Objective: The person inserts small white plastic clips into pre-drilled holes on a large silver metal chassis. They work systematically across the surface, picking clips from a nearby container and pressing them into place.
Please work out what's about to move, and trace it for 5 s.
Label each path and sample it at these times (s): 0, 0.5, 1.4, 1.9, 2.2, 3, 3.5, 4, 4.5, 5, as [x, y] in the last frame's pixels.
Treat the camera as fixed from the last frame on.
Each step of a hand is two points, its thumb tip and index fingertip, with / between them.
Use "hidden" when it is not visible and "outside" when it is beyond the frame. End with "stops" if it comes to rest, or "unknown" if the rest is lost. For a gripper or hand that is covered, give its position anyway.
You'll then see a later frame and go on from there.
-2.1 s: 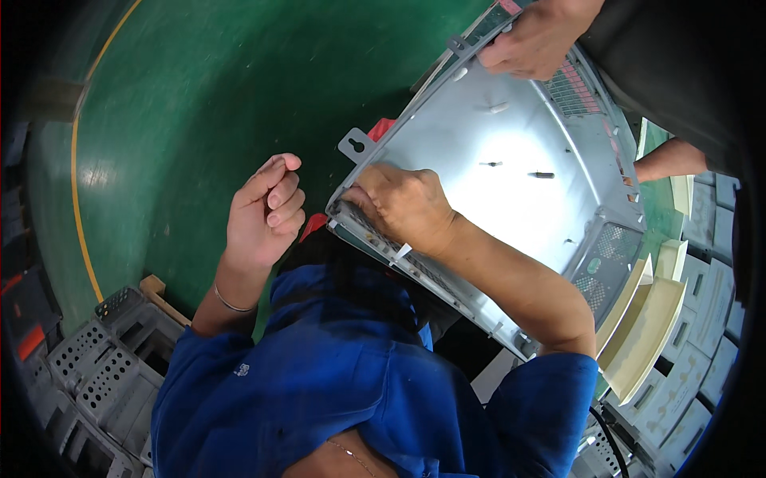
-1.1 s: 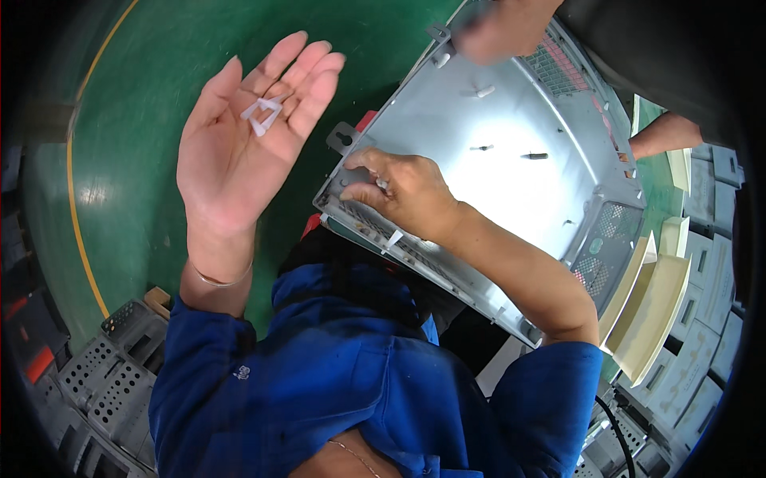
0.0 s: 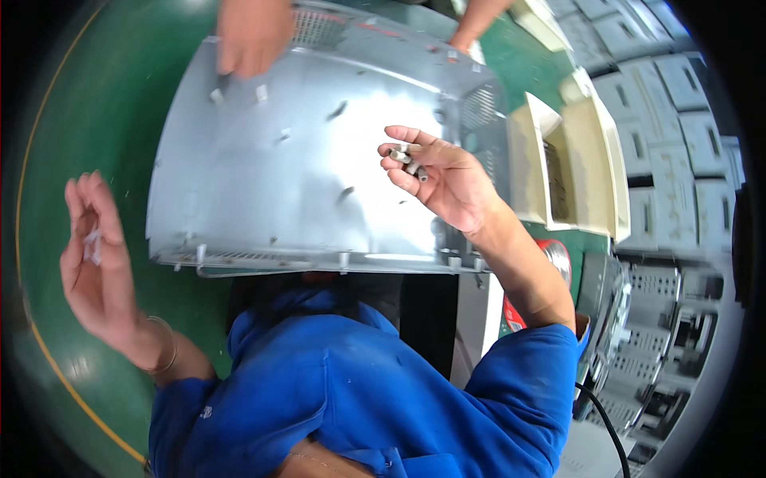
bunch of white plastic clips: [92, 246] [128, 235] [242, 208] [220, 211] [150, 206] [149, 204] [146, 207] [144, 210] [146, 216] [140, 218]
single white plastic clip: hidden hidden hidden [270, 128] [354, 219] hidden hidden hidden [287, 245] hidden
left hand: [77, 243]/[76, 186] [104, 214]/[110, 153] [203, 159]/[272, 128] [175, 163]/[243, 129] [124, 168]/[171, 121] [132, 165]/[164, 128] [132, 166]/[150, 144] [130, 168]/[147, 147] [130, 177]/[148, 153] [140, 182]/[147, 173]
right hand: [413, 146]/[388, 132] [563, 155]/[558, 143] [287, 193]/[272, 174] [277, 138]/[266, 132] [334, 217]/[320, 216] [294, 242]/[282, 235] [283, 245]/[287, 231] [283, 247]/[290, 229] [291, 242]/[271, 220] [252, 137]/[223, 121]

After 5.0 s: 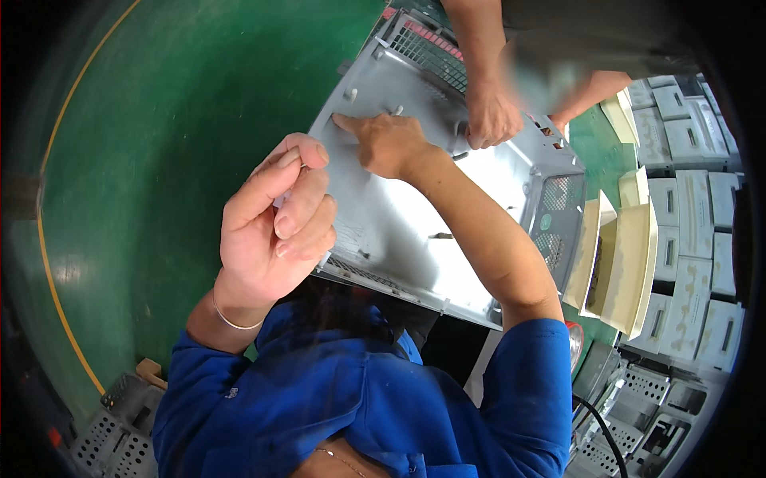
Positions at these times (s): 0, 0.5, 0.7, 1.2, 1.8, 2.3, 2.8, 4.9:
left hand: [289, 158]/[315, 159] [289, 160]/[314, 163] [288, 162]/[317, 161] [284, 150]/[314, 150] [280, 139]/[302, 143] [265, 142]/[283, 144] [268, 141]/[287, 145] unknown
right hand: [371, 148]/[344, 118] [443, 166]/[406, 140] [456, 177]/[426, 155] [454, 235]/[427, 204] [465, 263]/[432, 245] [450, 261]/[437, 233] [450, 257]/[445, 237] unknown

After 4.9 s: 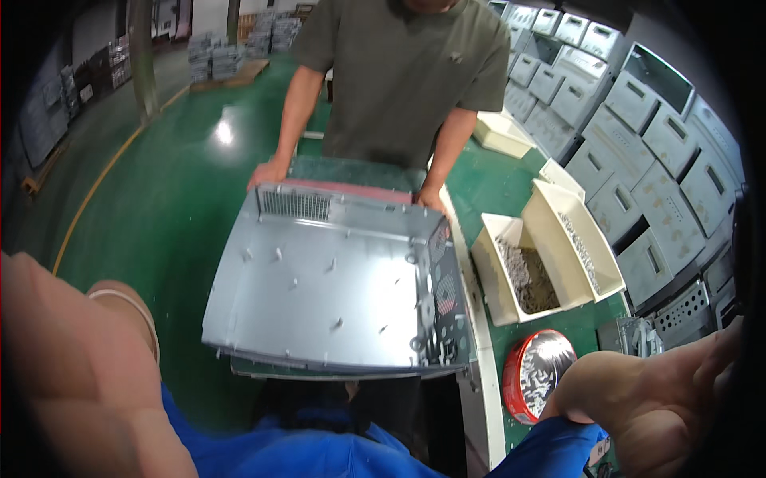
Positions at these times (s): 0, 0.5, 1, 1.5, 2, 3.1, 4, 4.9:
single white plastic clip: hidden hidden hidden hidden hidden hidden [276, 290] [222, 293]
left hand: outside/[160, 456] [271, 391]/[258, 350] [191, 299]/[214, 290] [346, 359]/[385, 387] [390, 373]/[408, 395] [372, 397]/[379, 422] [349, 405]/[354, 421] [324, 394]/[331, 406]

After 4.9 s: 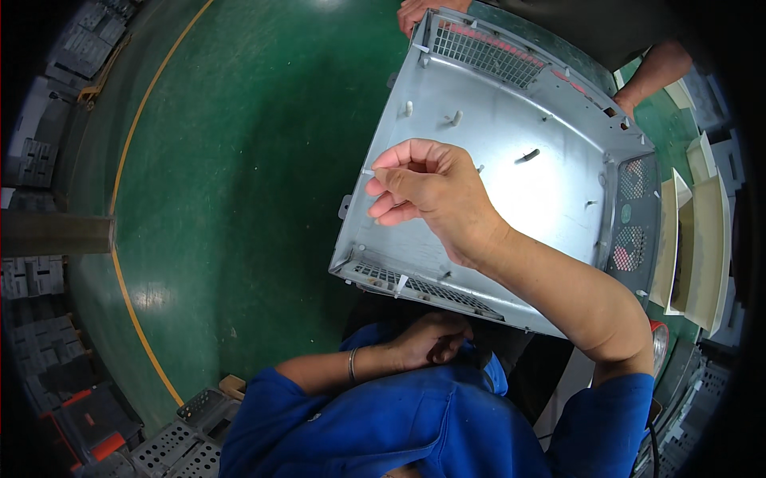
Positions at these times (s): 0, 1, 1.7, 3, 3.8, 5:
left hand: [464, 320]/[466, 336] [445, 321]/[452, 334] [259, 186]/[272, 175] [401, 19]/[396, 20] outside [382, 39]/[381, 41]
right hand: [382, 170]/[377, 172] [362, 172]/[361, 186] [505, 197]/[495, 208] [557, 263]/[557, 252] [566, 254]/[562, 237] [569, 240]/[562, 233]

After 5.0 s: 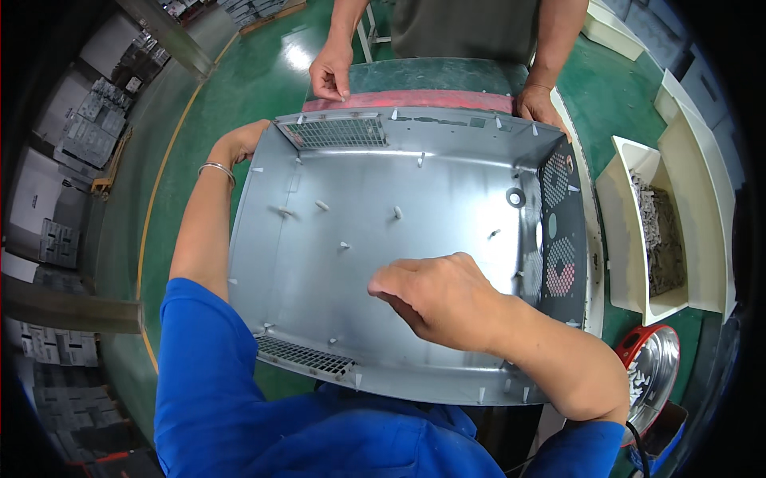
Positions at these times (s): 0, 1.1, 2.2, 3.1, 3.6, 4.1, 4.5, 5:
left hand: [282, 141]/[286, 141] [287, 124]/[295, 131] [291, 362]/[295, 358] [385, 370]/[387, 375] [436, 409]/[439, 405] [459, 394]/[466, 387] [425, 388]/[416, 406] [387, 349]/[391, 364]
right hand: [406, 296]/[392, 292] [408, 291]/[398, 290] [559, 343]/[551, 320] [544, 361]/[546, 337] [541, 379]/[539, 364] [459, 406]/[461, 396] [435, 397]/[436, 388] [419, 371]/[420, 363]

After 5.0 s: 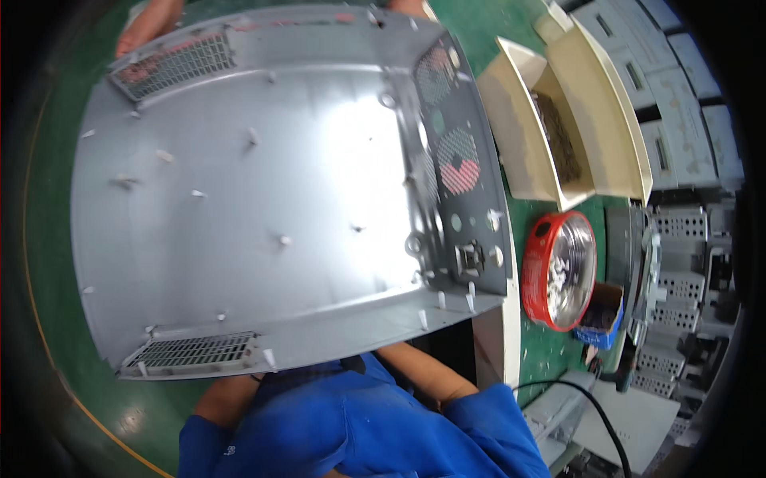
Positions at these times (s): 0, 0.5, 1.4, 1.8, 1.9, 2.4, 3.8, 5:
left hand: [285, 308]/[296, 323] [303, 300]/[312, 308] [307, 287]/[312, 295] [308, 291]/[313, 294] [309, 290]/[314, 293] [309, 287]/[317, 286] [308, 288]/[314, 299] [312, 290]/[317, 299]
right hand: [327, 319]/[324, 310] [314, 305]/[315, 296] [314, 292]/[317, 290] [313, 295]/[316, 287] [313, 295]/[316, 286] [318, 297]/[321, 288] [318, 295]/[316, 290] [326, 295]/[322, 293]

